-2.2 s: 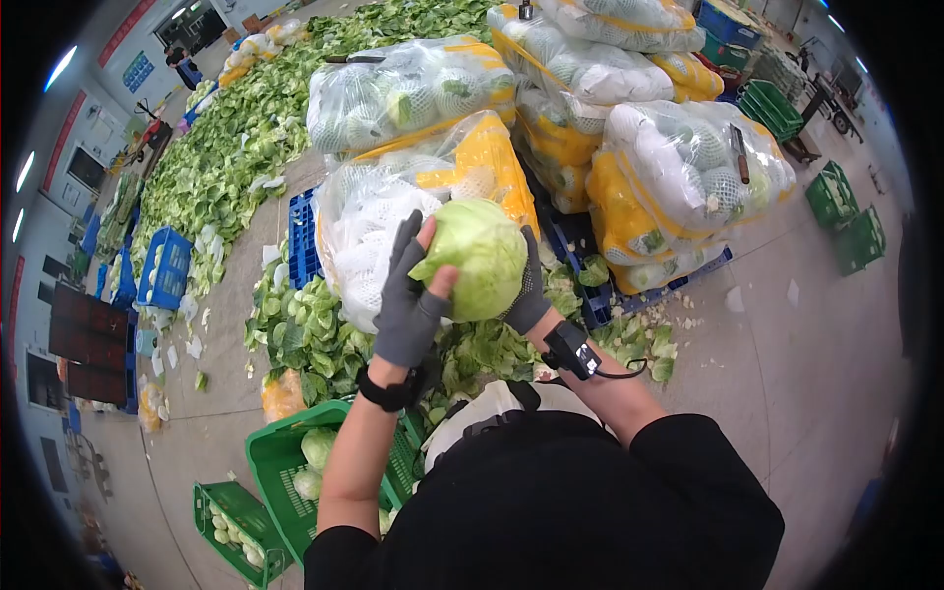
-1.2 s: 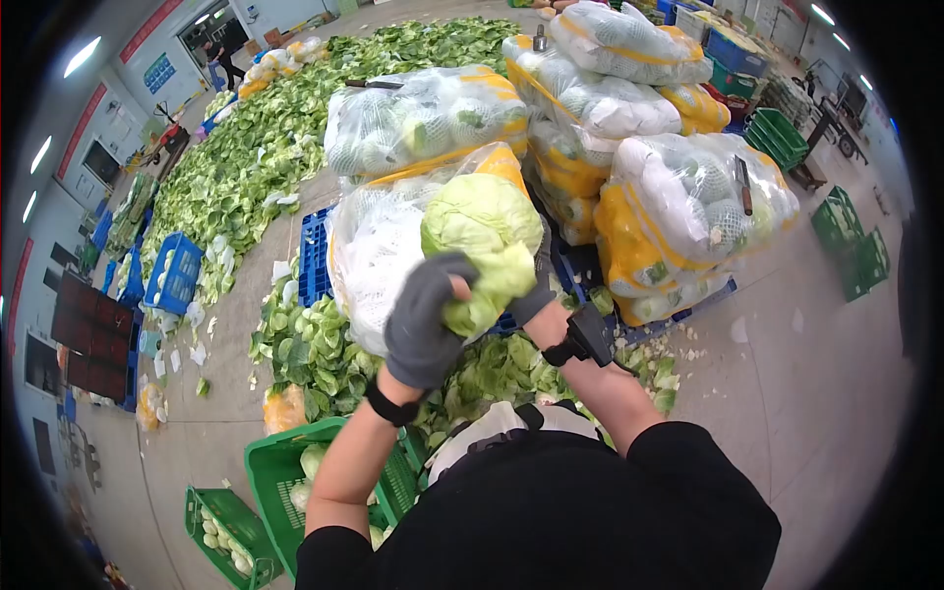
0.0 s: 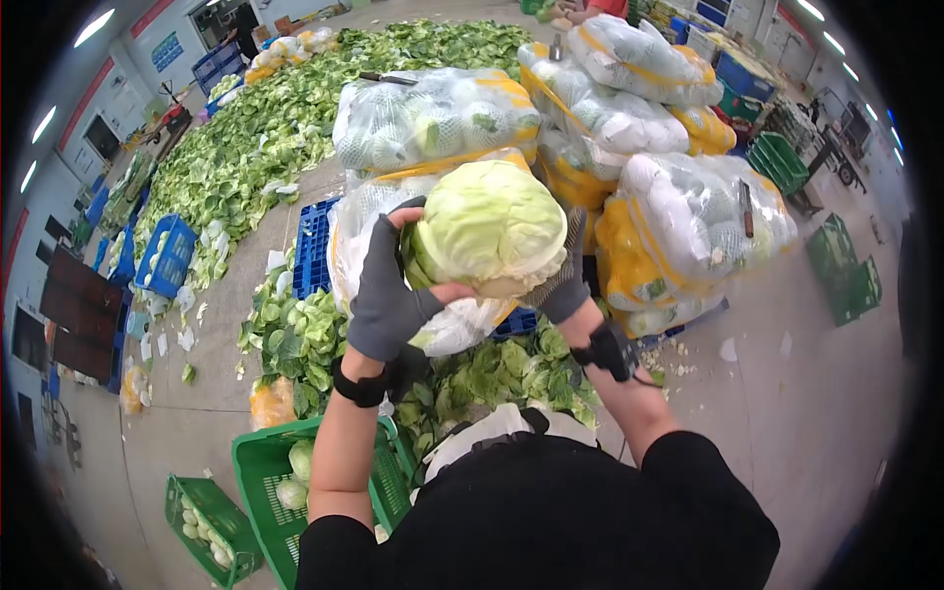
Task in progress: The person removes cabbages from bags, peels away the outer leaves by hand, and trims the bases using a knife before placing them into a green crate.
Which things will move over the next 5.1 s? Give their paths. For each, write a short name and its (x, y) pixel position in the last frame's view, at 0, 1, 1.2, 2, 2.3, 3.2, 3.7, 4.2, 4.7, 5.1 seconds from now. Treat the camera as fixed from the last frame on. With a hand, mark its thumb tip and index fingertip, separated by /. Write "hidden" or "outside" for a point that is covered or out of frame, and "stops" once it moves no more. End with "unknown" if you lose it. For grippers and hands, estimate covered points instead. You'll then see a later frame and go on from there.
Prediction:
pale green cabbage: (490, 229) (468, 276) (471, 300) (743, 226) (746, 218) (751, 225) (758, 231) (754, 228) (753, 232) (745, 233)
black-bladed knife with wooden handle: (746, 206) (746, 206) (746, 206) (746, 206) (749, 203) (756, 236) (752, 232) (750, 243) (743, 246) (741, 235)
left hand: (477, 294)/(428, 218) (340, 318)/(289, 268) (449, 360)/(418, 263) (746, 243)/(723, 200) (753, 224)/(731, 193) (759, 229)/(737, 203) (759, 253)/(752, 213) (760, 243)/(746, 212) (755, 244)/(741, 210) (749, 249)/(733, 211)
right hand: (551, 222)/(496, 199) (491, 276)/(464, 254) (488, 315)/(476, 283) (746, 243)/(734, 242) (751, 214)/(752, 221) (762, 260)/(763, 260) (758, 263)/(759, 258) (757, 266)/(759, 262) (741, 269)/(740, 270) (758, 262)/(759, 258)

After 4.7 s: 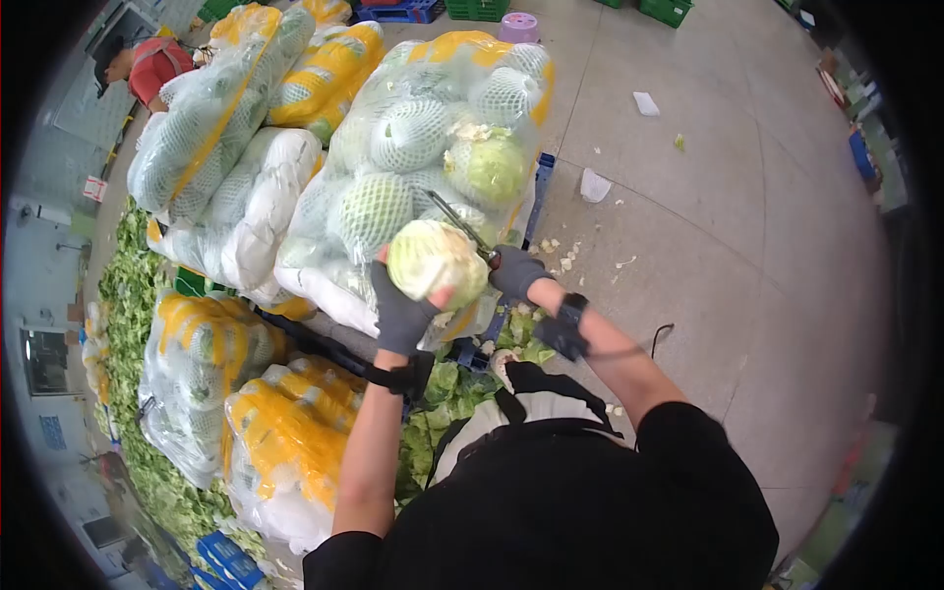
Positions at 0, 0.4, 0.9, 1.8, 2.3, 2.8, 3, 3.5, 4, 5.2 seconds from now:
pale green cabbage: (438, 264) (427, 286) (431, 284) (382, 574) hidden hidden hidden hidden hidden hidden
black-bladed knife with wooden handle: (465, 227) (434, 268) (460, 229) (299, 459) (285, 405) (342, 134) hidden hidden hidden (363, 155)
left hand: (452, 294)/(394, 250) (448, 315)/(384, 268) (443, 319)/(381, 274) outside/(378, 574) outside (294, 468)/(287, 458) (317, 475)/(305, 467) (287, 425)/(286, 416) (303, 450)/(299, 441) (250, 518)/(232, 512)
right hand: (486, 272)/(491, 260) (494, 268)/(493, 253) (514, 265)/(509, 249) (360, 482)/(350, 471) (327, 430)/(324, 418) (377, 165)/(384, 144) (387, 149)/(396, 128) (311, 469)/(303, 468) (309, 431)/(313, 424) (279, 501)/(281, 484)

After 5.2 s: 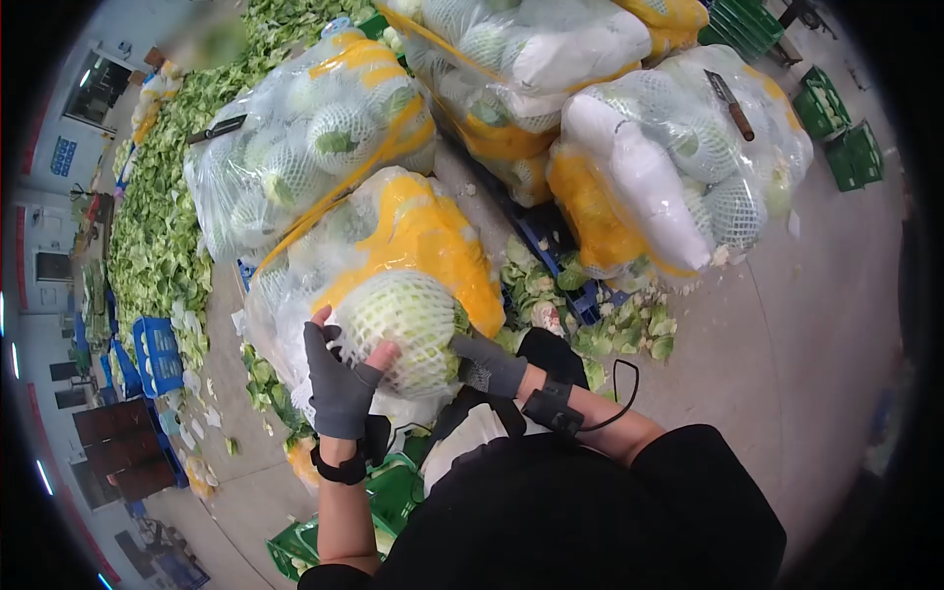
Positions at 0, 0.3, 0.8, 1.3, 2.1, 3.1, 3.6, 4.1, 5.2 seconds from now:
green cabbage: (401, 330) (432, 293) (372, 358) (349, 371) (302, 443) (327, 480) (392, 473) (288, 514) (359, 525)
white foam net sleeve: (398, 327) (435, 287) (348, 368) (347, 383) (393, 306) hidden hidden hidden hidden
dark green cabbage leaf: hidden hidden hidden hidden hidden (301, 489) (327, 487) hidden hidden
dark green cabbage leaf: hidden hidden hidden hidden hidden hidden hidden (283, 512) (280, 485)
left hand: (384, 346)/(340, 319) (474, 359)/(452, 329) (366, 394)/(344, 359) (338, 413)/(344, 380) (279, 473)/(292, 440) (323, 502)/(280, 481) (339, 504)/(334, 482) (266, 542)/(268, 508) (310, 508)/(317, 493)
right hand: (446, 338)/(426, 316) (483, 303)/(448, 289) (445, 388)/(397, 286) (342, 356)/(308, 343) (390, 312)/(398, 305) (359, 500)/(342, 414) (426, 473)/(389, 460) (314, 511)/(305, 486) (374, 528)/(358, 506)

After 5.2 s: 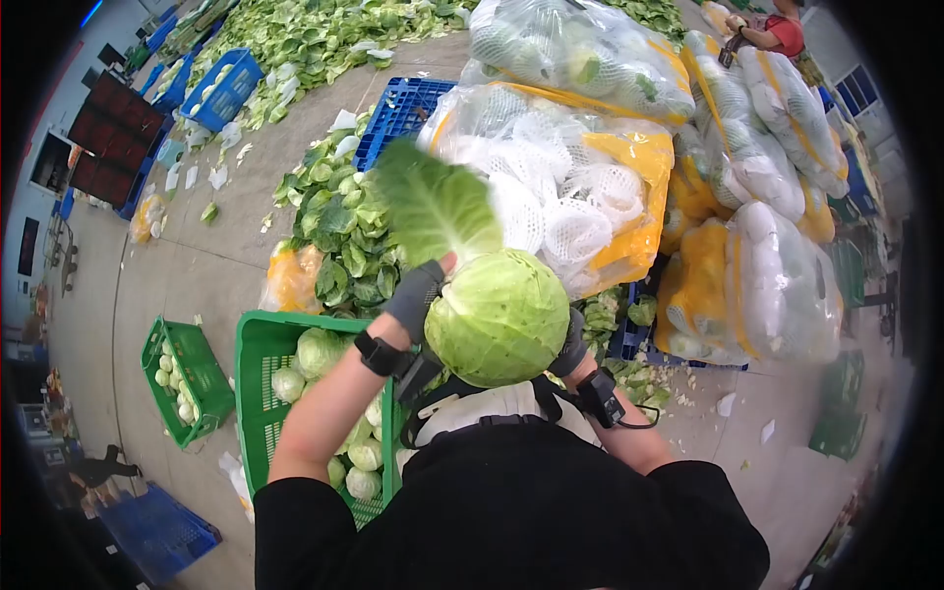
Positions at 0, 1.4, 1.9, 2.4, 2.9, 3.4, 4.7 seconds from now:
green cabbage: (499, 317) (546, 267) (566, 279) (581, 303) (555, 277) (520, 226) (636, 283)
left hand: (447, 258)/(463, 253) (499, 310)/(502, 221) (517, 292)/(519, 238) (543, 325)/(529, 266) (416, 232)/(388, 199) (438, 237)/(448, 222) (614, 291)/(632, 277)
right hand: (540, 324)/(521, 295) (612, 256)/(564, 235) (596, 263)/(562, 242) (616, 272)/(572, 256) (592, 252)/(553, 235) (567, 213)/(516, 196) (699, 291)/(654, 260)

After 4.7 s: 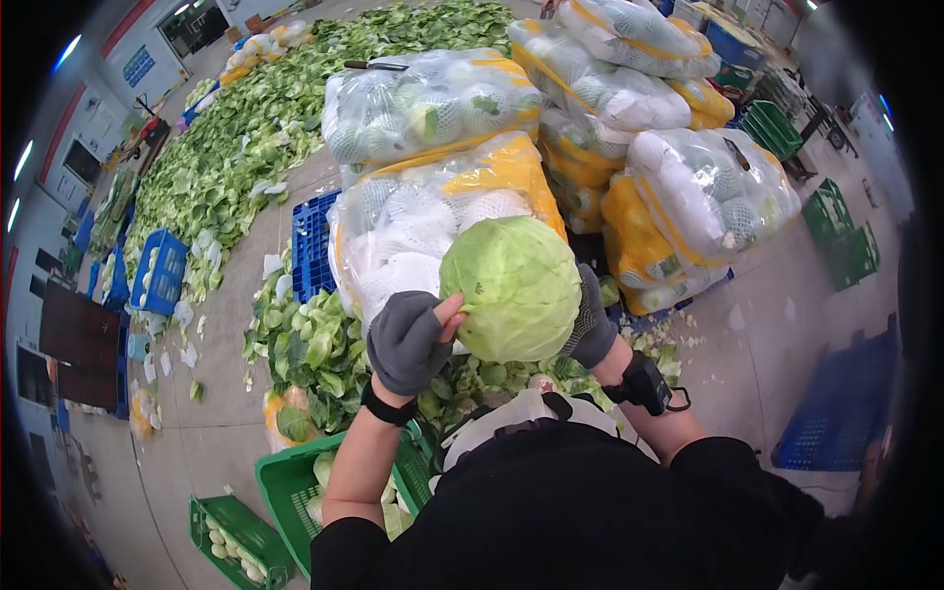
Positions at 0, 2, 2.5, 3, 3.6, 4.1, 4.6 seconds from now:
green cabbage: (510, 288) (489, 366) (520, 329) (555, 310) (503, 285) (453, 289) (580, 292)
pale green cabbage leaf: (494, 288) (433, 310) (463, 290) (510, 308) hidden hidden hidden
left hand: (460, 312)/(457, 295) (439, 319)/(445, 310) (491, 327)/(459, 291) (504, 276)/(512, 260) (456, 334)/(409, 251) (468, 329)/(479, 292) (563, 318)/(602, 318)
right hand: (572, 258)/(517, 259) (514, 348)/(493, 339) (560, 291)/(510, 309) (563, 311)/(557, 287) (485, 311)/(472, 273) (550, 274)/(527, 266) (648, 295)/(633, 255)

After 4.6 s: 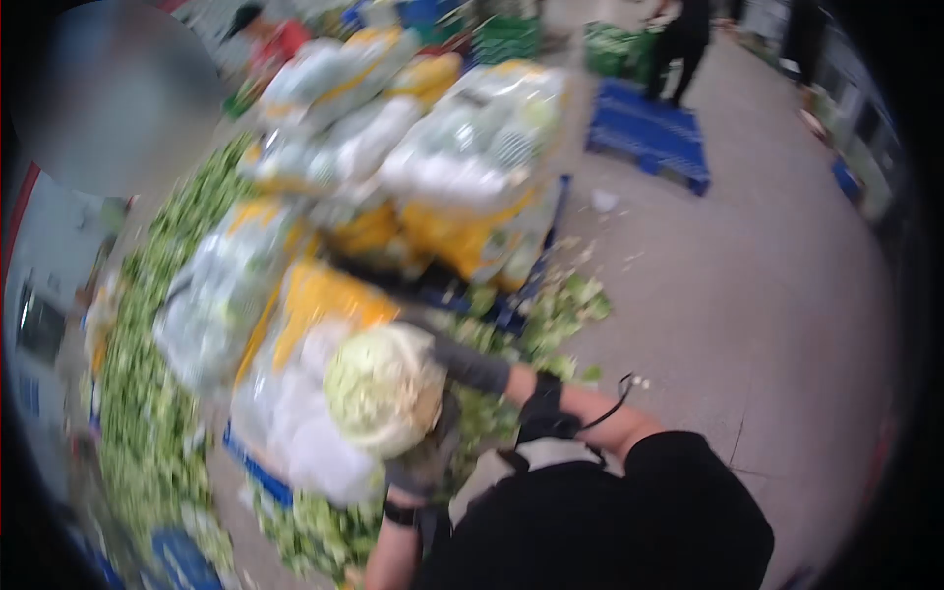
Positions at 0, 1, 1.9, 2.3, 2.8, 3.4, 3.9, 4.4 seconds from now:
black-bladed knife with wooden handle: (470, 99) (470, 99) (512, 88) (509, 90) (520, 114) (522, 122) (520, 126) (506, 119)
green cabbage: (385, 388) (494, 176) (506, 116) (509, 109) (513, 109) (515, 106) (512, 116) (510, 123)
left hand: (390, 419)/(422, 387) (484, 175)/(461, 167) (512, 117)/(476, 110) (522, 117)/(478, 102) (527, 117)/(482, 103) (539, 117)/(496, 101) (533, 123)/(488, 114) (527, 124)/(483, 122)
right hand: (424, 351)/(395, 324) (528, 164)/(519, 178) (534, 108)/(535, 113) (530, 107)/(533, 113) (546, 123)/(546, 126) (549, 130)/(546, 131) (548, 132)/(546, 128) (538, 131)/(535, 133)

